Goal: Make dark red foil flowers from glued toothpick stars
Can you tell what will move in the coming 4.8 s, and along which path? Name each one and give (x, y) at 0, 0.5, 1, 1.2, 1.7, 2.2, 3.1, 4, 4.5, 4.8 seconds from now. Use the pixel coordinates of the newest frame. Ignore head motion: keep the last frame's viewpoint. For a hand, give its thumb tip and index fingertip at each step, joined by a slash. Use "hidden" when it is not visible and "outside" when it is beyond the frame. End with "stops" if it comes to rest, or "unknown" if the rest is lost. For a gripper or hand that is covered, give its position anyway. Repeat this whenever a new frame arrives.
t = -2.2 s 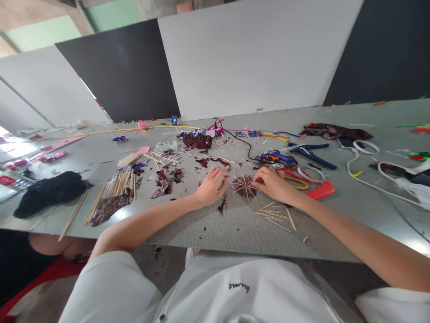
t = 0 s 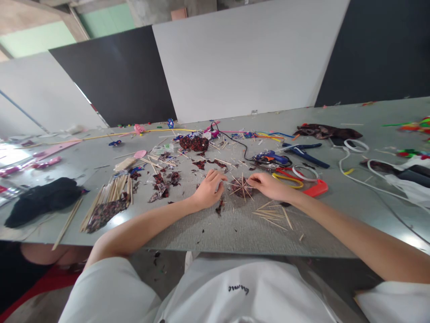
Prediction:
toothpick star on dark red foil: (242, 186) (243, 185) (242, 183) (242, 184) (242, 184) (249, 174) (246, 175) (245, 181) stops
left hand: (221, 183)/(227, 183) (221, 183)/(227, 183) (221, 184)/(227, 184) (221, 184)/(227, 184) (221, 184)/(228, 184) (222, 185)/(227, 185) (222, 186)/(228, 186) (221, 184)/(228, 182) (243, 177)/(253, 169) (248, 183)/(254, 167)
right hand: (245, 181)/(248, 186) (245, 180)/(249, 187) (247, 177)/(248, 181) (246, 177)/(247, 182) (246, 177)/(247, 183) (254, 169)/(252, 174) (255, 168)/(251, 170) (252, 171)/(252, 176) stops

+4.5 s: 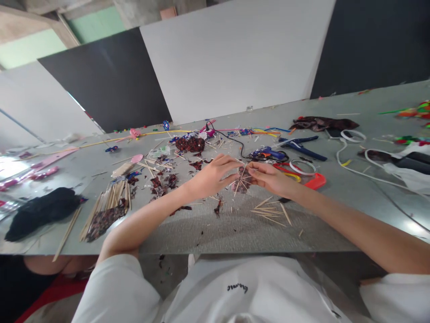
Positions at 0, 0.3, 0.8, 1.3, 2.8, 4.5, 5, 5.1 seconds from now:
toothpick star on dark red foil: (241, 178) (241, 178) (242, 182) (243, 183) (241, 176) (215, 156) stops
left hand: (239, 176)/(248, 168) (243, 182)/(249, 166) (240, 178)/(244, 174) (241, 182)/(239, 182) (242, 176)/(239, 174) (214, 156)/(215, 147) stops
right hand: (248, 170)/(248, 174) (248, 171)/(248, 176) (246, 175)/(246, 179) (246, 176)/(248, 179) (250, 163)/(242, 172) (291, 157)/(301, 161) unknown

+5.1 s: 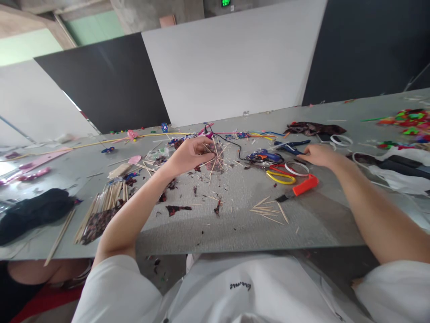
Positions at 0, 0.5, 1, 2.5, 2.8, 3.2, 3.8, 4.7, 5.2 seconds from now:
toothpick star on dark red foil: (216, 157) (216, 158) (217, 161) (222, 171) (229, 176) (229, 179) (229, 183) (227, 180) (226, 179)
blue-handled cutter: (290, 148) (295, 148) hidden (283, 138) (272, 149) (259, 159) (254, 164) (249, 169) (249, 170)
left hand: (215, 156)/(216, 150) (215, 157)/(216, 150) (217, 161)/(224, 151) (222, 168)/(226, 170) (229, 163)/(227, 175) (238, 177)/(232, 183) (239, 179)/(232, 185) (235, 172)/(231, 178) (235, 171)/(229, 178)

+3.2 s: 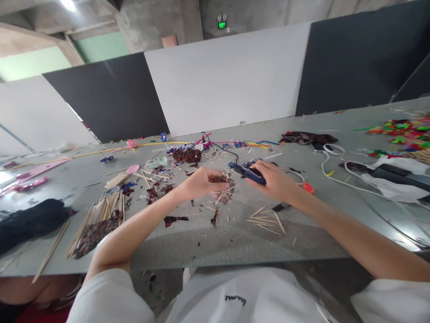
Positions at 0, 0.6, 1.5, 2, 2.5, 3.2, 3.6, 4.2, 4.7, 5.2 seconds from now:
toothpick star on dark red foil: (224, 188) (225, 192) (223, 189) (222, 189) (221, 189) (221, 188) (221, 188) (222, 188) (221, 183) (218, 177)
blue-handled cutter: (247, 172) (244, 176) (240, 180) (240, 180) (240, 180) (239, 180) (239, 180) (237, 179) (245, 171) (244, 172)
left hand: (232, 187)/(227, 193) (233, 189)/(227, 195) (230, 182)/(227, 188) (230, 181)/(224, 188) (230, 181)/(224, 188) (229, 181)/(225, 188) (229, 181)/(226, 188) (228, 181)/(223, 189) (229, 179)/(222, 188) (224, 172)/(222, 174)
right hand: (248, 180)/(248, 174) (246, 183)/(246, 176) (244, 185)/(248, 182) (243, 186)/(249, 185) (243, 186)/(250, 187) (248, 179)/(253, 189) (249, 178)/(253, 188) (245, 180)/(253, 187) (245, 177)/(253, 179) (243, 177)/(252, 183)

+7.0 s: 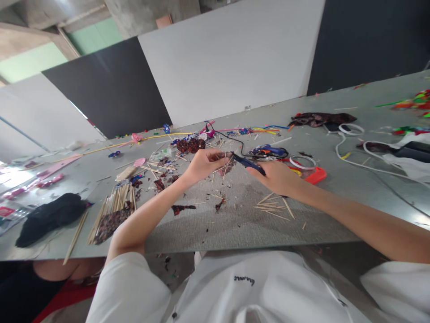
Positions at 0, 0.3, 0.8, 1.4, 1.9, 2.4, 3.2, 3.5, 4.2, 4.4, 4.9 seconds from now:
toothpick star on dark red foil: (224, 164) (224, 164) (226, 164) (228, 160) (228, 160) (228, 160) (230, 159) (230, 160) (233, 162) stops
blue-handled cutter: (249, 163) (249, 163) (249, 161) (252, 158) (252, 158) (252, 158) stops
left hand: (231, 160)/(230, 161) (231, 161)/(230, 163) (228, 159)/(224, 164) (226, 157)/(217, 159) (227, 159)/(218, 160) (229, 158)/(218, 160) (228, 155)/(219, 157) (229, 155)/(219, 157) (232, 158)/(222, 160) stops
right hand: (248, 168)/(256, 176) (248, 169)/(258, 177) (249, 166)/(257, 174) (251, 163)/(259, 173) (250, 164)/(259, 172) (250, 164)/(259, 171) (254, 162)/(259, 163) (255, 163)/(258, 162) (255, 164)/(259, 162) (254, 165)/(259, 164) (254, 165)/(262, 168)

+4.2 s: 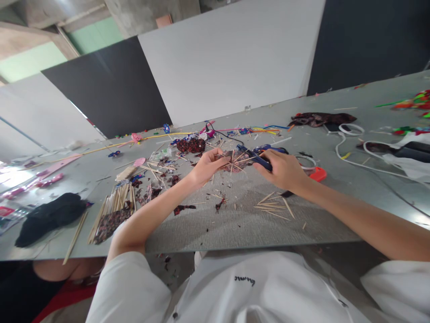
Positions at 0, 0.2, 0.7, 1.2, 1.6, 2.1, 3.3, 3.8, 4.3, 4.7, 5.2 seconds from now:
toothpick star on dark red foil: (233, 161) (233, 161) (233, 163) (234, 163) (235, 163) (236, 164) (237, 167) (238, 172) stops
blue-handled cutter: (256, 158) (256, 159) (255, 158) (255, 158) (255, 159) (258, 155) (271, 144) (264, 154) (264, 155) (264, 155) (267, 152)
left hand: (232, 158)/(222, 160) (232, 158)/(222, 160) (233, 159)/(224, 161) (235, 164)/(228, 158) (238, 165)/(229, 159) (237, 165)/(228, 159) (239, 171)/(231, 163) (240, 178)/(235, 168) (241, 179)/(236, 169) (241, 178)/(237, 168) (240, 179)/(233, 164)
right hand: (256, 164)/(259, 162) (254, 165)/(259, 164) (254, 165)/(262, 168) (254, 166)/(261, 169) (254, 166)/(262, 171) (256, 162)/(259, 161) (255, 162)/(256, 161) (249, 171)/(251, 171) (249, 171)/(254, 173) (250, 171)/(255, 172) (251, 166)/(257, 169)

